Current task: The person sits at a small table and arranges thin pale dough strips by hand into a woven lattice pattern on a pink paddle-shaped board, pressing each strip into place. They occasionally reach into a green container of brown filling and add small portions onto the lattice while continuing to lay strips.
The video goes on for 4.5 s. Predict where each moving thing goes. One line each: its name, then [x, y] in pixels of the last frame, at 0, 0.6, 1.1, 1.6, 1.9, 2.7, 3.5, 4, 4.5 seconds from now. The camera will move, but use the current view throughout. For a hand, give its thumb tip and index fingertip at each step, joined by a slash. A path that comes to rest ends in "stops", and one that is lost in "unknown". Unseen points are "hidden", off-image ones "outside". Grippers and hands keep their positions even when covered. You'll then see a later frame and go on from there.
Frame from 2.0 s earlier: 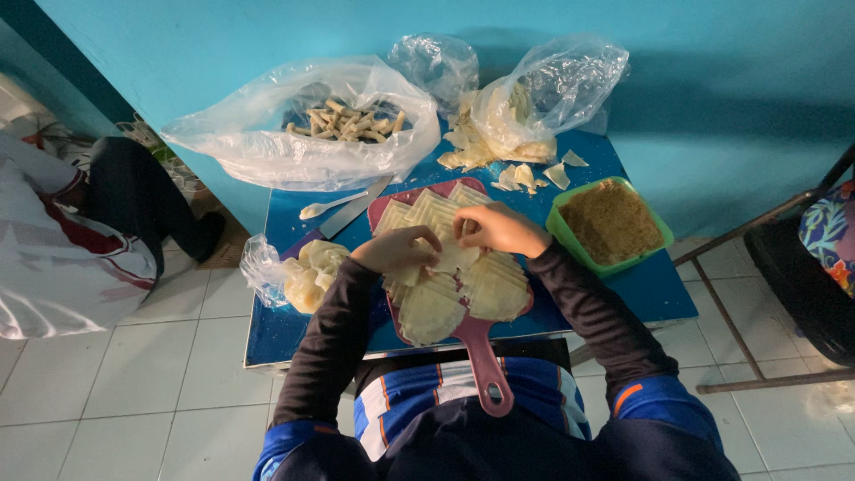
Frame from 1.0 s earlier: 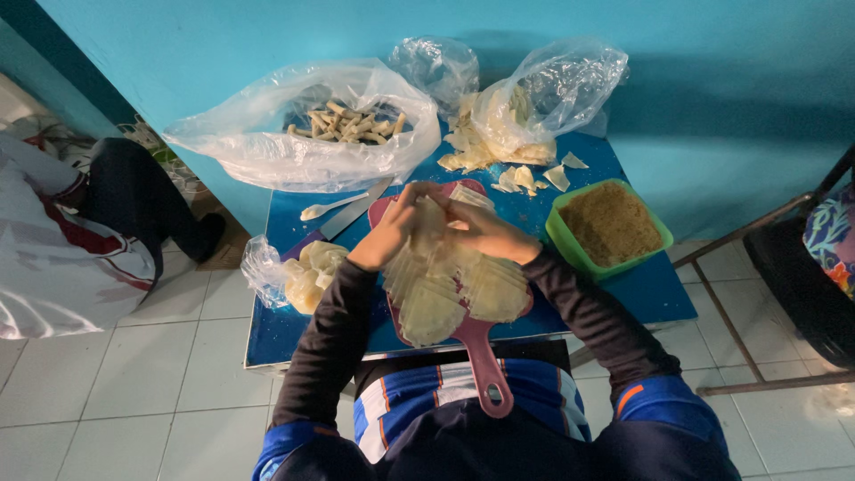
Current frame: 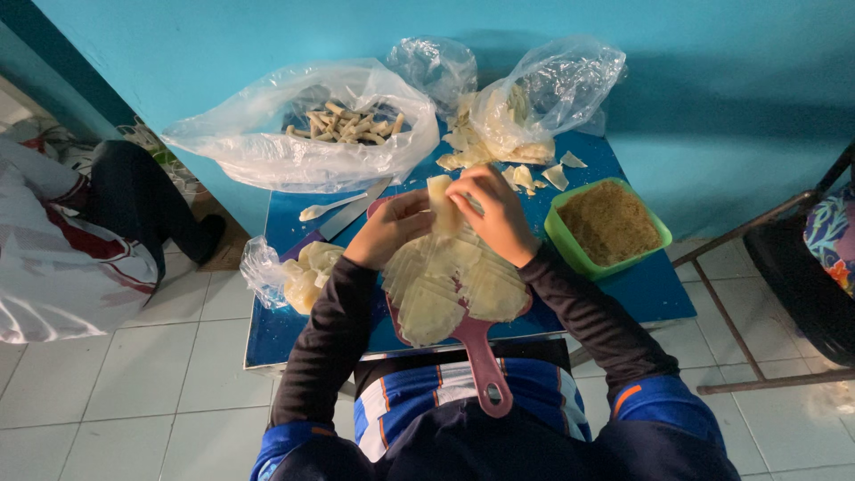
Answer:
thin stack of pale dough wrappers: [442, 203] [424, 184] [430, 201] [424, 225] [421, 240] [414, 271] [414, 273] [427, 235] [447, 210]
pale dough wrapper sheet: hidden hidden [451, 192] [447, 212] [451, 218] [455, 262] stops
left hand: [425, 216]/[433, 198] [419, 199]/[420, 192] [412, 199]/[419, 193] [425, 204]/[441, 202] [437, 226]/[445, 208] [437, 269]/[440, 254] [437, 265]/[443, 261] [418, 214]/[445, 194] [443, 218]/[446, 202]
right hand: [451, 198]/[451, 190] [447, 209]/[445, 200] [477, 175]/[469, 177] [454, 202]/[447, 200] [467, 205]/[454, 205] [466, 264]/[470, 244] [465, 264]/[472, 245] [448, 249]/[435, 221] [459, 217]/[466, 196]

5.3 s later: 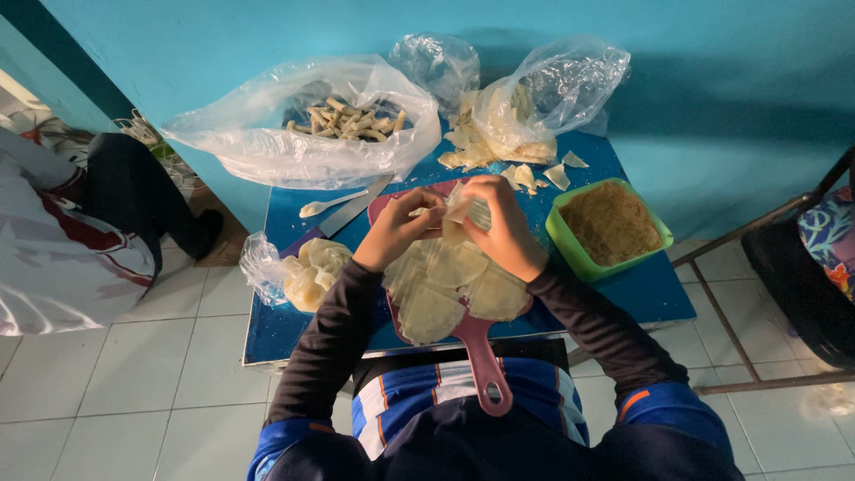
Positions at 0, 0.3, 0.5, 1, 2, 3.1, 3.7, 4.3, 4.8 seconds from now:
thin stack of pale dough wrappers: [444, 216] [430, 212] [413, 205] [424, 260] [413, 291] [433, 239] [442, 217] [421, 241] [414, 254]
pale dough wrapper sheet: hidden [450, 204] [451, 208] [458, 232] [456, 268] stops
pale dough wrapper sheet: hidden hidden hidden hidden hidden hidden [461, 205] [483, 196] [459, 218]
left hand: [438, 211]/[441, 209] [422, 199]/[426, 197] [396, 180]/[402, 184] [442, 243]/[436, 243] [435, 278]/[441, 270] [437, 225]/[450, 203] [437, 218]/[443, 204] [421, 206]/[439, 215] [445, 234]/[450, 215]
right hand: [464, 220]/[467, 192] [467, 217]/[469, 211] [465, 213]/[469, 206] [469, 225]/[457, 216] [468, 266]/[462, 244] [463, 233]/[447, 230] [467, 213]/[466, 194] [481, 193]/[484, 187] [484, 202]/[467, 205]

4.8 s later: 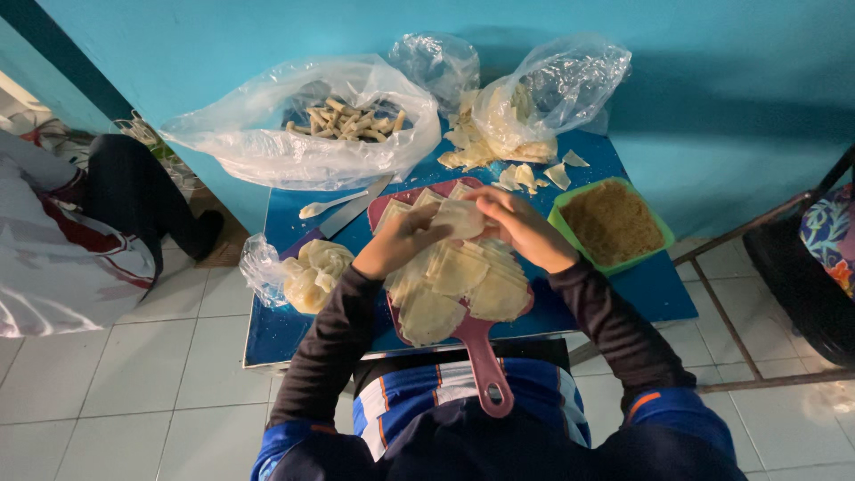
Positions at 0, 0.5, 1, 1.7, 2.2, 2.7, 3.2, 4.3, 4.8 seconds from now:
thin stack of pale dough wrappers: [414, 254] [426, 286] [427, 292] [429, 291] [442, 283] [458, 263] [462, 281] [463, 294] [464, 299]
pale dough wrapper sheet: [460, 218] [458, 272] [462, 280] [461, 280] hidden hidden hidden hidden hidden
left hand: [445, 234]/[450, 215] [444, 280]/[439, 261] [449, 292]/[445, 273] [449, 293]/[442, 276] [439, 275]/[455, 241] [450, 278]/[459, 273] [450, 283]/[446, 263] [446, 297]/[439, 287] [450, 292]/[442, 280]
right hand: [485, 202]/[467, 205] [473, 278]/[470, 252] [475, 282]/[470, 260] [475, 284]/[470, 262] [453, 294]/[449, 288] [477, 277]/[463, 263] [477, 280]/[473, 258] [477, 293]/[470, 278] [477, 295]/[473, 271]

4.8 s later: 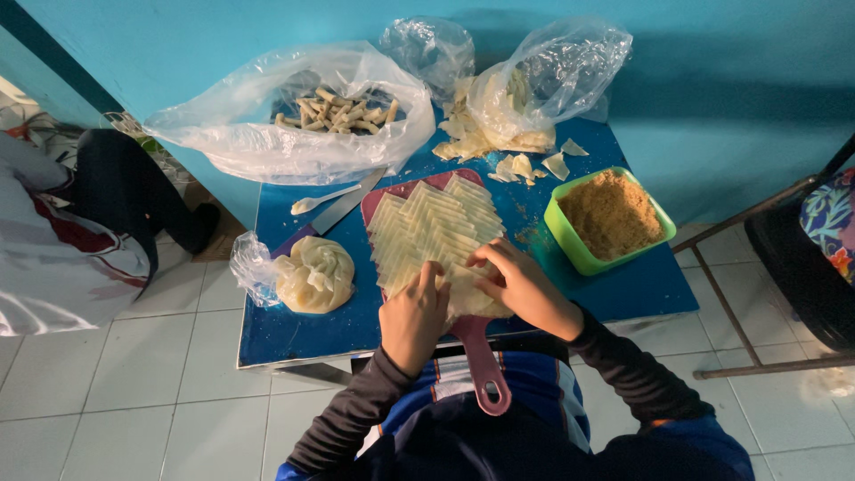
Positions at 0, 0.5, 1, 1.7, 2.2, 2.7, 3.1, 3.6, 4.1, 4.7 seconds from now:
clear plastic bag of dough wrappers: [544, 86] [544, 86] [544, 86] [544, 86] [544, 86] [547, 103] [547, 99] stops
left hand: [448, 284]/[440, 272] [447, 282]/[441, 278] [448, 282]/[442, 280] [450, 290]/[445, 276] [450, 234]/[452, 210] [451, 240]/[464, 212] stops
right hand: [475, 287]/[471, 263] [475, 285]/[471, 264] [473, 285]/[469, 264] [478, 277]/[471, 255] [519, 80]/[509, 79] [495, 81]/[490, 72] [484, 93]/[484, 92] [490, 90]/[491, 89] [506, 82]/[510, 82] [507, 87]/[509, 96]

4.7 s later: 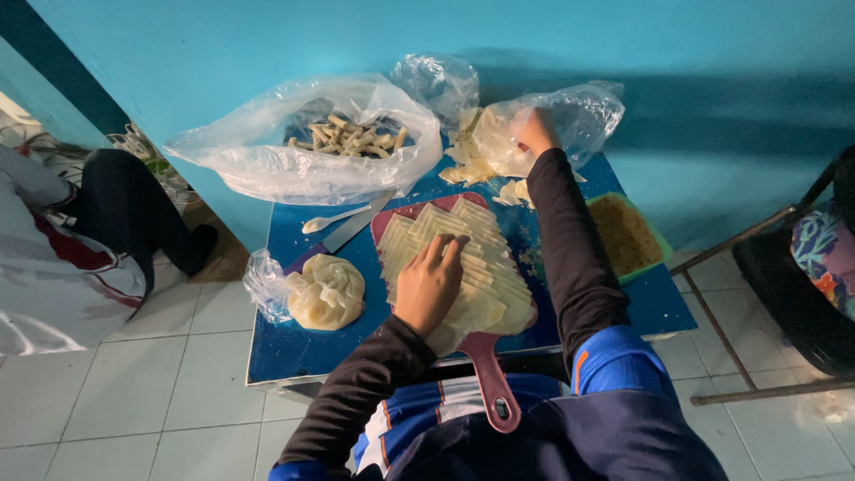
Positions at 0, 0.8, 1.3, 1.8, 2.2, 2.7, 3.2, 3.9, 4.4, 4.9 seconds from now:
pale dough wrapper sheet: hidden hidden [535, 123] [470, 262] [462, 282] [470, 278] [466, 289] [469, 313] stops
left hand: [455, 263]/[466, 238] [447, 258]/[457, 236] [440, 249]/[449, 226] [451, 265]/[459, 258] [437, 273]/[447, 260] [444, 274]/[455, 262] [450, 282]/[445, 277] [453, 309]/[447, 296] [454, 310]/[449, 304] [452, 321]/[453, 303]
right hand: [504, 118]/[506, 126] [512, 115]/[514, 108] [547, 91]/[543, 85] [469, 244]/[459, 221] [479, 275]/[464, 247] [489, 270]/[486, 268] [487, 280]/[484, 274] [478, 309]/[480, 290] [479, 311]/[480, 293] [484, 319]/[471, 306]

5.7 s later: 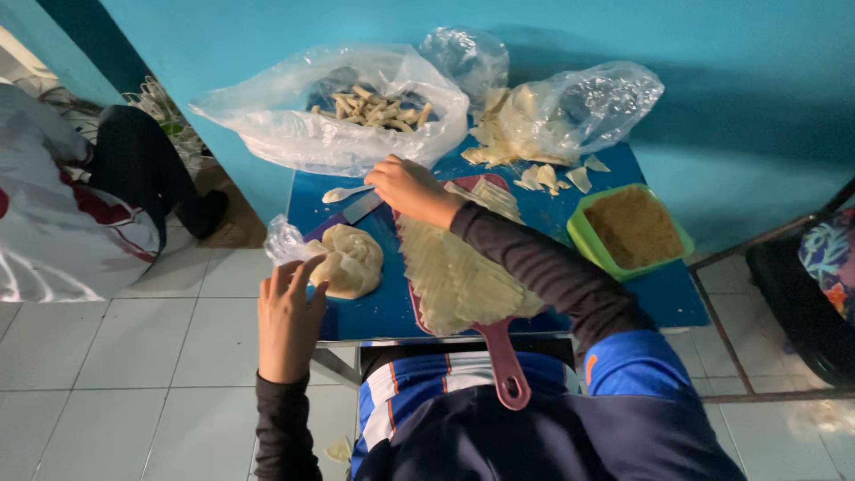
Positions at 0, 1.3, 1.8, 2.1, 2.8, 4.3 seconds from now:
white plastic spoon: [346, 192] [491, 279] [505, 273] [497, 261] [488, 275] [497, 252]
left hand: [324, 286]/[319, 255] [479, 338]/[485, 304] [474, 336]/[483, 305] [477, 333]/[483, 304] [484, 339]/[488, 304] [482, 341]/[484, 306]
right hand: [375, 192]/[371, 187] [517, 285]/[507, 275] [524, 273]/[519, 268] [519, 266]/[513, 260] [506, 278]/[504, 272] [514, 259]/[516, 255]

